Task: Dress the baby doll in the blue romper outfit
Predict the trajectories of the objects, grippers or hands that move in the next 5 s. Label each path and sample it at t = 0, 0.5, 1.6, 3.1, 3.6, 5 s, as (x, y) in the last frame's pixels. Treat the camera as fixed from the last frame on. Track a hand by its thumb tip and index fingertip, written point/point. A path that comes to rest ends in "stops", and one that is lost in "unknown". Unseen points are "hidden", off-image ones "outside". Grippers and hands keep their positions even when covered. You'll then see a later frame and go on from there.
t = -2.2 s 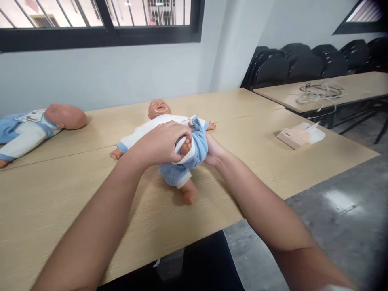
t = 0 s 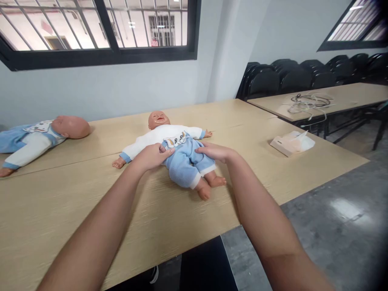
baby doll in white shirt: (173, 143) (171, 144) (163, 145) (163, 153) (165, 149) (155, 161)
blue romper with elephant bib: (185, 157) (178, 158) (162, 164) (154, 183) (133, 203) (133, 203)
left hand: (176, 149)/(165, 155) (160, 154)/(156, 158) (167, 171)/(169, 167) (160, 149)/(159, 147) (211, 226)/(209, 217) (128, 204)/(131, 201)
right hand: (194, 151)/(189, 145) (195, 150)/(190, 148) (197, 176)/(199, 169) (157, 225)/(165, 201) (222, 178)/(219, 180) (179, 176)/(174, 171)

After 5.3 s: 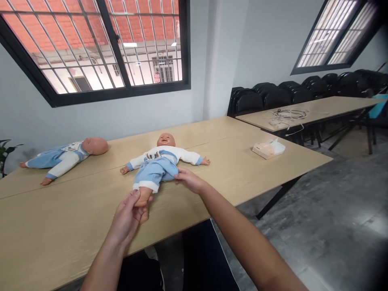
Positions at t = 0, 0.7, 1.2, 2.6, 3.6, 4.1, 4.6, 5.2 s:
baby doll in white shirt: (161, 162) (159, 165) (160, 165) (169, 165) (172, 158) (168, 160) stops
blue romper with elephant bib: (155, 171) (154, 173) (157, 174) (167, 174) (166, 165) (166, 162) stops
left hand: (142, 191)/(143, 192) (122, 199)/(123, 203) (145, 206)/(138, 206) (165, 201)/(173, 199) (155, 169)/(172, 164) (146, 164)/(166, 159) (149, 178)/(168, 176) (153, 171)/(172, 170)
right hand: (174, 177)/(173, 175) (181, 167)/(183, 167) (184, 166)/(183, 166) (172, 181)/(171, 188) unknown

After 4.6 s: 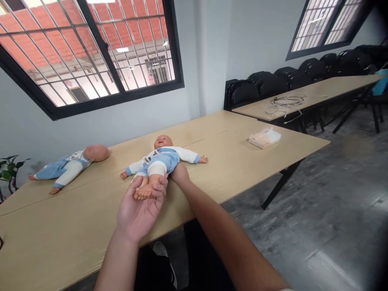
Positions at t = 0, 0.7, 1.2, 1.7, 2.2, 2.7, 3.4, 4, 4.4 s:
baby doll in white shirt: (161, 160) (162, 158) (160, 159) (160, 161) (162, 163) (159, 161) (175, 169) (174, 170) (168, 164)
blue romper with elephant bib: (163, 160) (163, 160) (165, 166) (167, 171) (163, 170) (161, 169) (162, 167) (164, 170) (162, 167)
left hand: (146, 177)/(165, 174) (149, 170)/(168, 168) (160, 181)/(175, 179) (177, 202)/(183, 200) (177, 227)/(173, 229) (141, 170)/(145, 169) (146, 164)/(146, 166) (147, 170)/(145, 166) (149, 165)/(149, 162)

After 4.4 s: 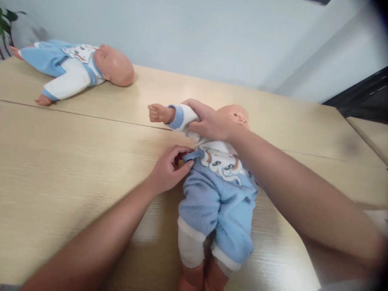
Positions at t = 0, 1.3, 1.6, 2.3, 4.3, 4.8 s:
baby doll in white shirt: (220, 176) (223, 186) (221, 187) (218, 189) (223, 183) (224, 185)
blue romper with elephant bib: (218, 196) (223, 207) (221, 210) (217, 206) (221, 204) (220, 201)
left hand: (190, 161)/(191, 152) (181, 159)/(179, 155) (179, 163)/(175, 161) (177, 153)/(172, 152) (184, 177)/(190, 156) (176, 182)/(183, 162)
right hand: (191, 127)/(177, 112) (216, 128)/(203, 90) unknown

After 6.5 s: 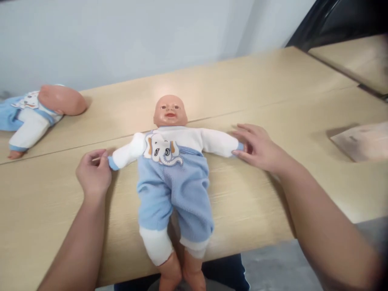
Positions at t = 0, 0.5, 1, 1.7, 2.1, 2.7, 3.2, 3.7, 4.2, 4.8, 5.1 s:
baby doll in white shirt: (173, 166) (172, 169) (173, 170) (179, 165) (179, 165) (179, 165) (179, 164) (184, 163) (182, 166) (184, 165) (191, 168)
blue romper with elephant bib: (173, 184) (170, 190) (173, 189) (176, 189) (176, 187) (174, 187) (178, 186) (179, 186) (181, 187) (179, 189) (181, 195)
left hand: (104, 152)/(105, 151) (188, 152)/(187, 152) (190, 136)/(189, 139) (200, 142)/(203, 143) (201, 145)/(204, 145) (186, 142)/(191, 131) (192, 133)/(199, 135) (187, 130)/(183, 135) (194, 150)/(192, 144) (192, 154)/(204, 149) (204, 168)/(212, 171)
right hand: (232, 152)/(229, 134) (236, 153)/(233, 142) (234, 153)/(241, 146) (228, 116)/(245, 87) (221, 122)/(239, 95) (219, 123)/(235, 97) (212, 130)/(215, 107) (206, 141)/(203, 148) (211, 134)/(205, 140) (215, 131)/(213, 139) (215, 130)/(212, 138)

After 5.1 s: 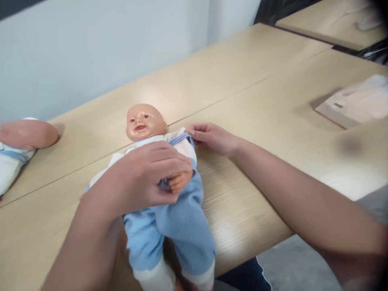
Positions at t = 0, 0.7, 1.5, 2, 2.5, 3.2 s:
baby doll in white shirt: (162, 184) (175, 178) (177, 177) (180, 184) (181, 179) (179, 181)
blue romper with elephant bib: (169, 210) (170, 203) (171, 198) (183, 200) stops
left hand: (178, 180)/(187, 182) (139, 156)/(136, 131) (150, 136)/(145, 115) (216, 172)/(229, 165) unknown
right hand: (186, 132)/(189, 140) (186, 125)/(187, 133) (187, 137)/(189, 141) (199, 113)/(196, 133) (204, 141)/(205, 136) (203, 162)/(198, 143)

